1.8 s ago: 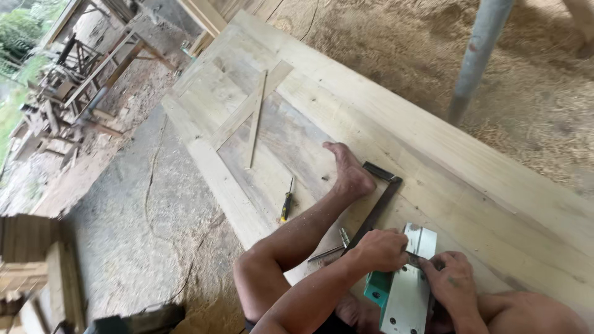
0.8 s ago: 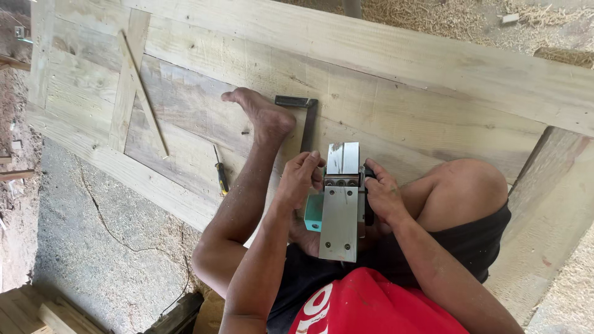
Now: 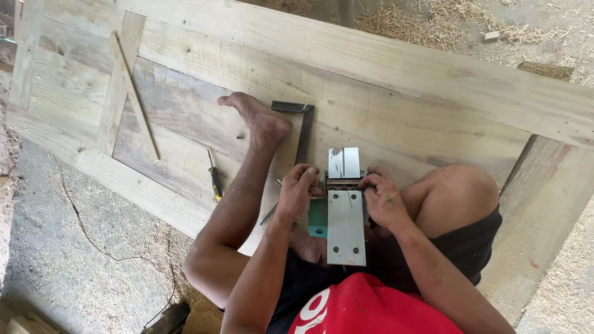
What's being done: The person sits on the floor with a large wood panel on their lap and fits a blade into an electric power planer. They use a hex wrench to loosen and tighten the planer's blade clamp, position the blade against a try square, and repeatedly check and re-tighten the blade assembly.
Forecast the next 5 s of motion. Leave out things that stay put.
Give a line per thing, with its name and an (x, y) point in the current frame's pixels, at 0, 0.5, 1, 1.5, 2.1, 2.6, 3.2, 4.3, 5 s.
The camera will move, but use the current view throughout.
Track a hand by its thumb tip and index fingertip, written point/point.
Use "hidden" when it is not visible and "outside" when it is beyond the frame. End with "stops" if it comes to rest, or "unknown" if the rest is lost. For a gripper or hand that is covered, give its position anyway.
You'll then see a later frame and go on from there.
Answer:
green electric planer with silver sole: (343, 208) (340, 204) (331, 175) (339, 167) (321, 165) (324, 158) (329, 142) (333, 183) (354, 196)
left hand: (315, 170)/(320, 173) (295, 192)/(311, 182) (332, 174)/(324, 148) (387, 125)/(359, 123) (359, 121)/(334, 124) (349, 184)/(332, 149) (346, 168)/(334, 137) (351, 232)/(330, 204) (329, 210)/(324, 186)
right hand: (368, 188)/(362, 186) (356, 190)/(354, 180) (350, 162)/(349, 152) (345, 157)/(332, 148) (332, 173)/(317, 169) (339, 153)/(335, 142) (347, 135)/(341, 121) (358, 179)/(354, 173) (363, 189)/(372, 170)

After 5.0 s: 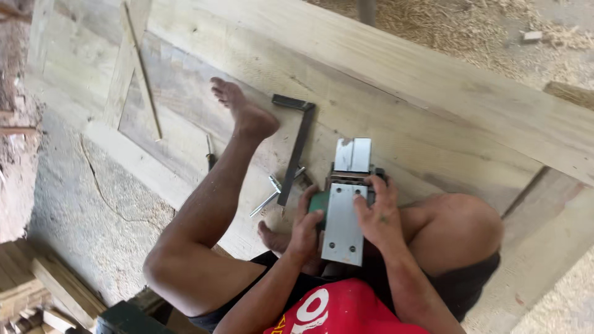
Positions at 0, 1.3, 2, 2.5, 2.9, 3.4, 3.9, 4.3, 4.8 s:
green electric planer with silver sole: (345, 202) (361, 199) (363, 200) (365, 200) (357, 196) (353, 191) stops
left hand: (318, 214)/(317, 187) (331, 202)/(325, 178) (227, 76)/(196, 90) (251, 89)/(226, 84) (337, 162)/(339, 160) (345, 158)/(341, 157) (342, 156)/(343, 156) (342, 147)/(342, 132) (343, 146)/(338, 134)
right hand: (355, 197)/(367, 178) (383, 232)/(383, 216) (387, 193)/(397, 185) (389, 193)/(395, 186) (383, 187)/(387, 183) (376, 177)/(383, 170) (374, 175)/(379, 170) stops

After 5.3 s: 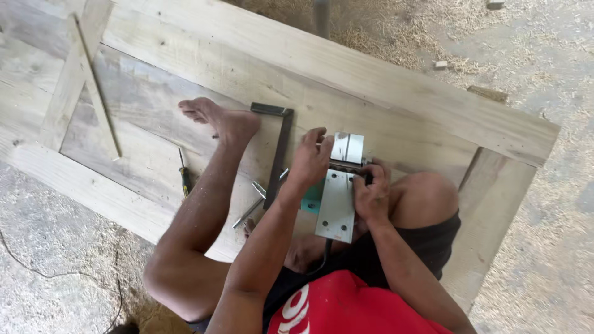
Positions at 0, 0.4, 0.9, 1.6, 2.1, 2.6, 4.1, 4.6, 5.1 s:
dark metal blade clamp plate: hidden hidden hidden (289, 197) (279, 208) (344, 164) stops
left hand: (329, 139)/(322, 130) (334, 140)/(323, 133) (327, 143)/(322, 135) (301, 206)/(285, 188) (272, 202)/(269, 200) (327, 158)/(329, 154) (328, 164)/(324, 165) stops

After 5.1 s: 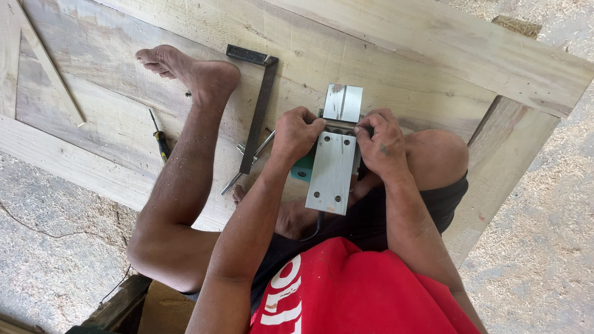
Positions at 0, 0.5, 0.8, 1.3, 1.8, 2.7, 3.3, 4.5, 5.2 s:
green electric planer with silver sole: (333, 151) (333, 150) (332, 150) (332, 150) (333, 151) (331, 150) (333, 150) (355, 138) (330, 145)
left hand: (322, 122)/(316, 125) (323, 118)/(317, 122) (322, 121)/(316, 124) (321, 121)/(315, 122) (322, 119)/(316, 121) (320, 119)/(318, 120) (321, 113)/(317, 112) (347, 114)/(346, 107) (328, 114)/(327, 110)
right hand: (358, 128)/(362, 128) (358, 126)/(362, 125) (358, 127)/(360, 126) (357, 127)/(361, 127) (358, 125)/(360, 126) (357, 125)/(360, 124) (358, 123)/(368, 108) (369, 106)/(383, 93) (353, 110)/(365, 91)

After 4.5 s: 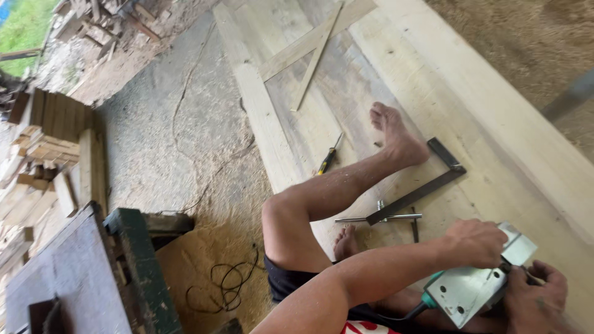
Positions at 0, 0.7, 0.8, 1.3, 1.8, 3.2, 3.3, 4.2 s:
green electric planer with silver sole: (478, 278) (454, 264) (452, 263) (450, 259) (451, 259) (449, 260) (448, 261) (443, 259)
left hand: (494, 253)/(495, 248) (473, 239)/(471, 236) (474, 238)/(468, 230) (462, 234)/(459, 229) (468, 236)/(469, 232) (473, 240)/(467, 238) (485, 252)/(476, 247) (490, 259)/(482, 260)
right hand: (512, 266)/(536, 267) (503, 256)/(529, 251) (503, 255)/(529, 251) (501, 252)/(525, 247) (504, 249)/(534, 244) (490, 258)/(513, 254) (491, 258)/(511, 254) (496, 263)/(508, 259)

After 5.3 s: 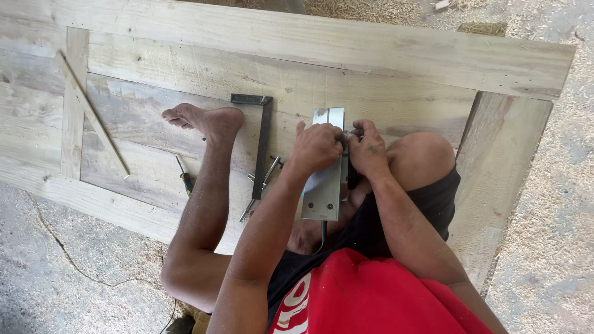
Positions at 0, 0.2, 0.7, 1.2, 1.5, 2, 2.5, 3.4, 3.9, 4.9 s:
left hand: (337, 141)/(337, 145) (337, 141)/(336, 144) (338, 140)/(335, 139) (338, 139)/(334, 137) (339, 138)/(333, 137) (337, 140)/(340, 136) (313, 140)/(313, 137) (318, 141)/(319, 140) (320, 142)/(320, 138) (312, 144)/(312, 143)
right hand: (349, 134)/(356, 124) (349, 133)/(356, 122) (348, 128)/(354, 119) (347, 128)/(354, 116) (347, 127)/(354, 115) (348, 127)/(351, 117) (344, 141)/(340, 136) (342, 142)/(345, 139) (343, 143)/(344, 139) (366, 156)/(366, 138)

